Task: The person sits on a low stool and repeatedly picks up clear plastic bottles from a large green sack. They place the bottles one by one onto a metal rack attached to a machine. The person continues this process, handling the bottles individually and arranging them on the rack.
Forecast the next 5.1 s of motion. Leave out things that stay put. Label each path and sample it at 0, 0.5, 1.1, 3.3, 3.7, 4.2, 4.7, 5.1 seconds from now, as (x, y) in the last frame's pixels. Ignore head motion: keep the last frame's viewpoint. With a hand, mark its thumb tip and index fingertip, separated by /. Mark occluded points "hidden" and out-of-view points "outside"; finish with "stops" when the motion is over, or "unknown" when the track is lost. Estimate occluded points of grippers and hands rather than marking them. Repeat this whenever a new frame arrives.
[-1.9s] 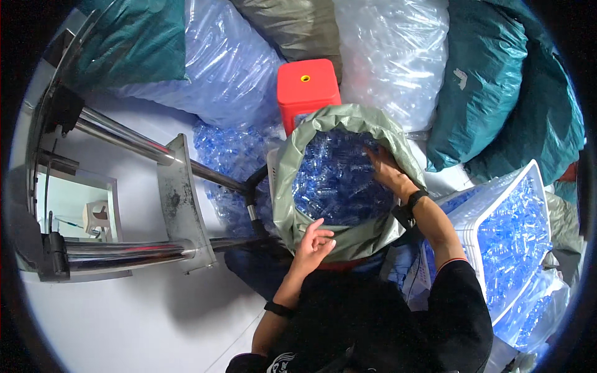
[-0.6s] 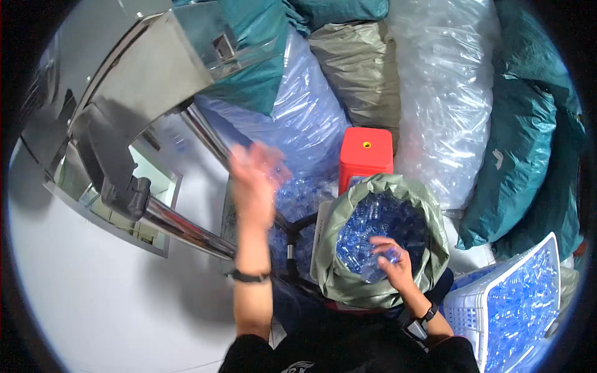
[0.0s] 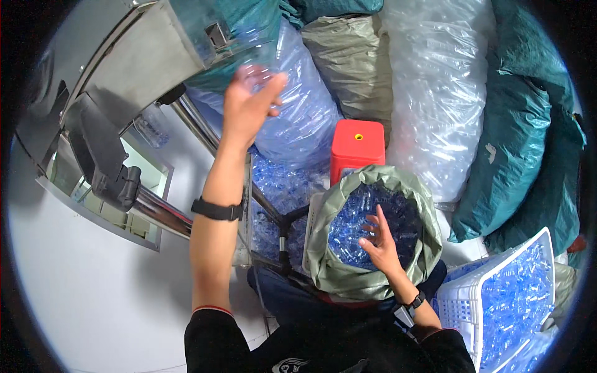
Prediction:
clear plastic bottle: (254, 58) (156, 112) (156, 112) hidden hidden hidden hidden hidden
clear plastic bottle: hidden hidden hidden (311, 88) (180, 109) stops
left hand: (276, 77)/(266, 75) (323, 262)/(314, 247) (329, 270)/(325, 263) (334, 122)/(305, 98) (211, 134)/(207, 128) (331, 276)/(322, 259) (352, 285)/(349, 260) (346, 304)/(345, 283)
right hand: (358, 241)/(380, 207) (366, 247)/(379, 219) (367, 225)/(375, 228) (373, 234)/(385, 210) (367, 257)/(380, 234) (369, 223)/(382, 222) (387, 241)/(386, 220) (386, 216)/(389, 215)

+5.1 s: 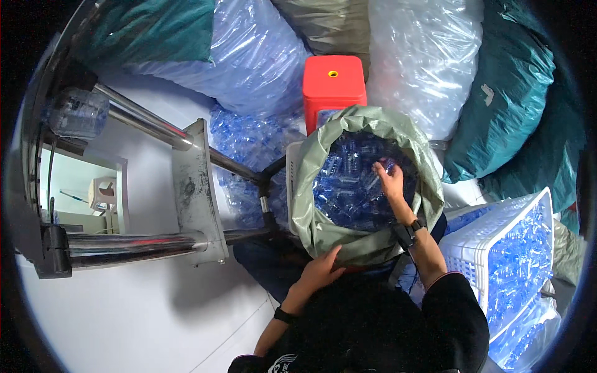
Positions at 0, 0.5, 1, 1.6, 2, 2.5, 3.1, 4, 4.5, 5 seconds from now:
clear plastic bottle: hidden hidden (344, 161) (82, 114) (123, 32) (83, 92) (83, 92) hidden hidden hidden
clear plastic bottle: hidden hidden hidden (383, 166) (359, 177) (356, 179) outside hidden hidden hidden
clear plastic bottle: (384, 170) (347, 157) (375, 209) (397, 211) (374, 224) (372, 227) (387, 222) (371, 224) (363, 228) (377, 227)
clear plastic bottle: hidden hidden hidden hidden hidden hidden hidden outside (73, 129) (73, 129)
clear plastic bottle: hidden hidden hidden hidden hidden hidden hidden (343, 175) (333, 187) (245, 9)
left hand: (342, 269)/(339, 246) (340, 262)/(338, 238) (348, 183)/(333, 153) (116, 112)/(63, 158) (171, 44)/(136, 40) (241, 129)/(224, 95) outside (199, 12)/(165, 12) (167, 160)/(184, 128) (299, 59)/(270, 50)
right hand: (376, 164)/(379, 162) (340, 153)/(348, 159) (391, 187)/(381, 184) (416, 190)/(393, 182) (389, 204)/(369, 198) (385, 211)/(364, 204) (413, 202)/(394, 195) (395, 197)/(361, 188) (388, 208)/(355, 194) (406, 202)/(371, 190)

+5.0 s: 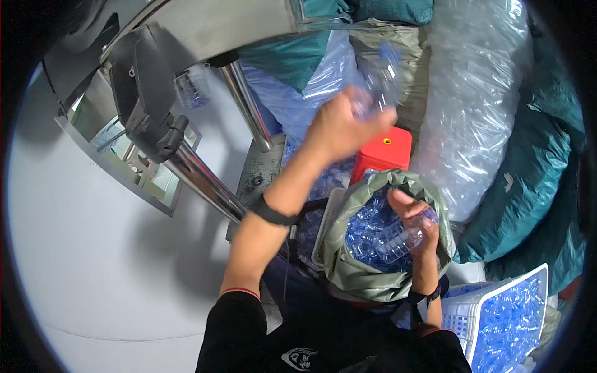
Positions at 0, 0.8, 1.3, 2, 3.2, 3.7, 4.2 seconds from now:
clear plastic bottle: (404, 240) (359, 53) hidden hidden hidden hidden hidden
clear plastic bottle: (381, 82) (219, 79) hidden hidden hidden hidden hidden
clear plastic bottle: hidden hidden hidden hidden (332, 240) (330, 42) (261, 70)
clear plastic bottle: hidden hidden hidden hidden hidden (377, 252) (386, 220)
left hand: (390, 117)/(371, 106) (378, 89)/(357, 77) (259, 126)/(258, 119) (334, 286)/(329, 271) (343, 254)/(331, 235) (354, 61)/(330, 52) (388, 242)/(383, 213)
right hand: (427, 222)/(404, 214) (405, 222)/(418, 176) (400, 217)/(409, 189) (364, 266)/(368, 250) (365, 231)/(372, 213) (368, 258)/(379, 248) (398, 234)/(382, 214)

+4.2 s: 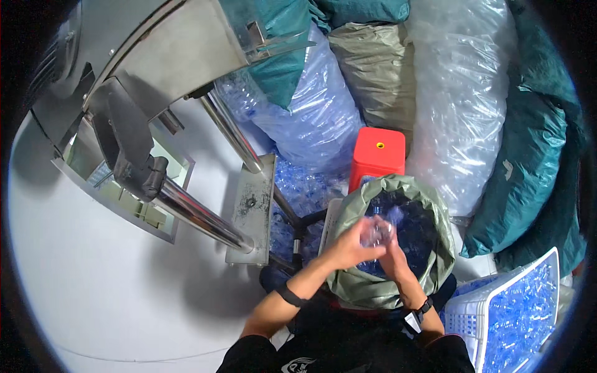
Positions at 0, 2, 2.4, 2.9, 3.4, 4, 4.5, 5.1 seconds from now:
clear plastic bottle: hidden (370, 257) (350, 147) (193, 114) (193, 114) hidden hidden hidden
clear plastic bottle: hidden hidden (391, 246) (384, 241) (319, 48) (187, 108) (187, 108) hidden
left hand: (383, 252)/(377, 222) (374, 280)/(368, 255) (361, 176)/(342, 153) (339, 193)/(332, 173) (345, 83)/(329, 68) (302, 222)/(294, 211) (222, 99)/(196, 88) (344, 287)/(330, 254)
right hand: (394, 242)/(378, 223) (370, 267)/(377, 251) (384, 257)/(395, 239) (384, 252)/(393, 230) (385, 250)/(388, 229) (395, 261)/(409, 242) (398, 267)/(406, 246) (393, 263)/(400, 251)

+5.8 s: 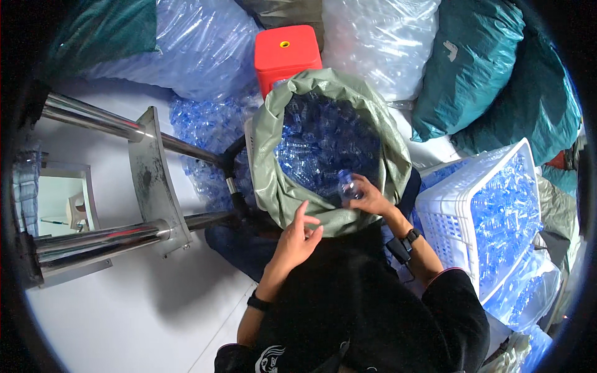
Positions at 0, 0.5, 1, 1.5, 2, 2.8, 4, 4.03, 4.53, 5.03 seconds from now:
clear plastic bottle: (348, 186) (376, 184) (379, 190) (229, 43) (55, 132) hidden hidden hidden hidden hidden
clear plastic bottle: hidden hidden (337, 179) outside (63, 69) (30, 145) stops
clear plastic bottle: hidden hidden hidden hidden hidden hidden hidden hidden (310, 188) outside
clear plastic bottle: hidden hidden hidden hidden hidden hidden hidden hidden (346, 197) (342, 167)
left hand: (321, 228)/(308, 200) (346, 213)/(352, 200) (336, 196)/(336, 171) (293, 221)/(272, 195) (297, 223)/(275, 199) (296, 227)/(273, 204) (302, 231)/(283, 208) (301, 231)/(282, 208) (301, 209)/(289, 181) outside
right hand: (347, 203)/(348, 186) (369, 190)/(366, 180) (390, 187)/(360, 189) (224, 87)/(222, 23) (87, 135)/(63, 81) (153, 122)/(124, 131) (336, 195)/(339, 176) (338, 195)/(341, 176) (363, 196)/(331, 183) (345, 177)/(333, 157)

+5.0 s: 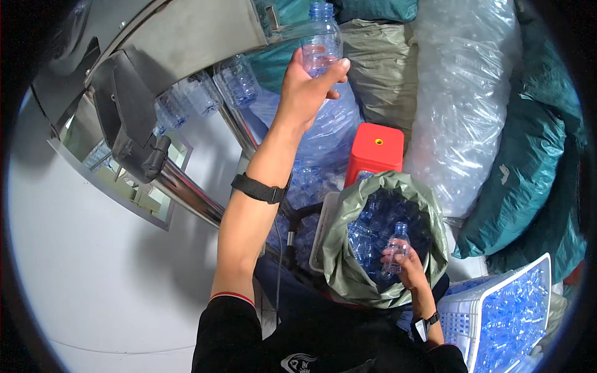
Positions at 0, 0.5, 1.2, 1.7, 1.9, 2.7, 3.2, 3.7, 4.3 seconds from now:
green woven sack: (385, 239) (385, 239) (385, 239) (385, 239) (388, 240) (385, 240) (382, 240) (383, 243) (383, 251)
clear plastic bottle: (321, 43) (264, 75) (264, 75) hidden hidden hidden hidden hidden hidden
clear plastic bottle: (396, 249) (395, 148) (277, 70) (277, 70) (277, 70) (277, 70) (277, 70) hidden hidden
left hand: (345, 61)/(327, 52) (358, 237)/(349, 210) (363, 286)/(356, 263) (331, 275)/(311, 258) (339, 269)/(326, 261) (321, 267)/(323, 268) (320, 261)/(301, 238) (348, 183)/(353, 186) (354, 203)/(355, 205)
right hand: (396, 257)/(391, 241) (383, 168)/(405, 136) (290, 101)/(302, 59) (423, 263)/(437, 251) (425, 270)/(441, 266) (444, 263)/(442, 261) (443, 259)/(469, 249) (442, 214)/(432, 207) (429, 216)/(424, 212)

